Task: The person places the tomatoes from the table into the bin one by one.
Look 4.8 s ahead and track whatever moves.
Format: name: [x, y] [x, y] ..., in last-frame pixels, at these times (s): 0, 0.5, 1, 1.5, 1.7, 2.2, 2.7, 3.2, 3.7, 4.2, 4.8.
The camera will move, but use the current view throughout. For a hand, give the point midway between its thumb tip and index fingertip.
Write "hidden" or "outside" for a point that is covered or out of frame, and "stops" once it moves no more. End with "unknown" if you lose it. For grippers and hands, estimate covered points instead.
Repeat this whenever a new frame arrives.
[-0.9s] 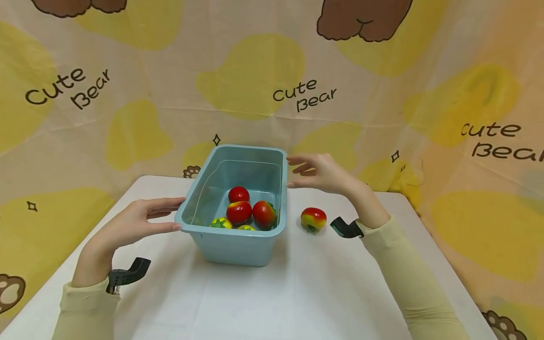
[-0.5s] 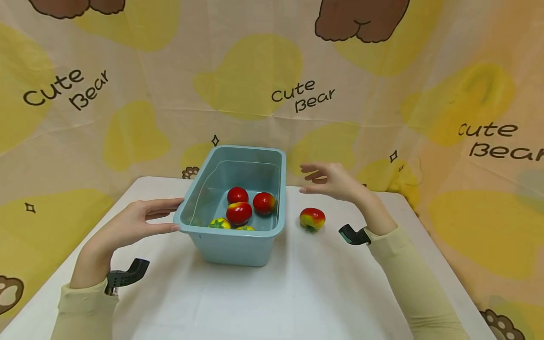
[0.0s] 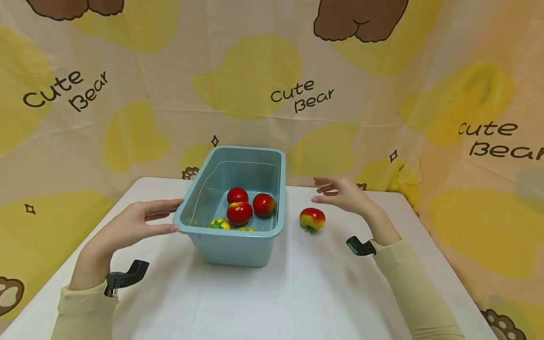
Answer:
red and yellow tomato: [312, 220] [312, 220] [312, 220] [312, 221] [311, 222] [310, 222] [310, 222] [314, 218] [317, 213] [319, 208] [316, 204]
right hand: [310, 191] [316, 200] [316, 208] [310, 214] [308, 217] [307, 218] [308, 218] [310, 215] [314, 211] [315, 206] [312, 203]

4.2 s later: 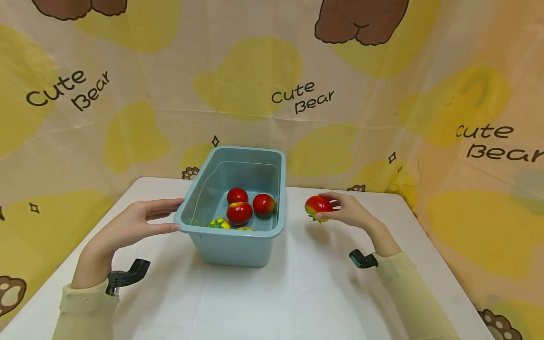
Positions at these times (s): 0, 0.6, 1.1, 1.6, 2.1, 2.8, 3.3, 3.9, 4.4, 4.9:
red and yellow tomato: [319, 208] [316, 204] [313, 199] [307, 191] [301, 182] [288, 175] [274, 172] [257, 171] [244, 170] [236, 216]
right hand: [315, 206] [312, 203] [307, 199] [303, 192] [297, 184] [283, 175] [269, 171] [251, 171] [239, 168] [230, 165]

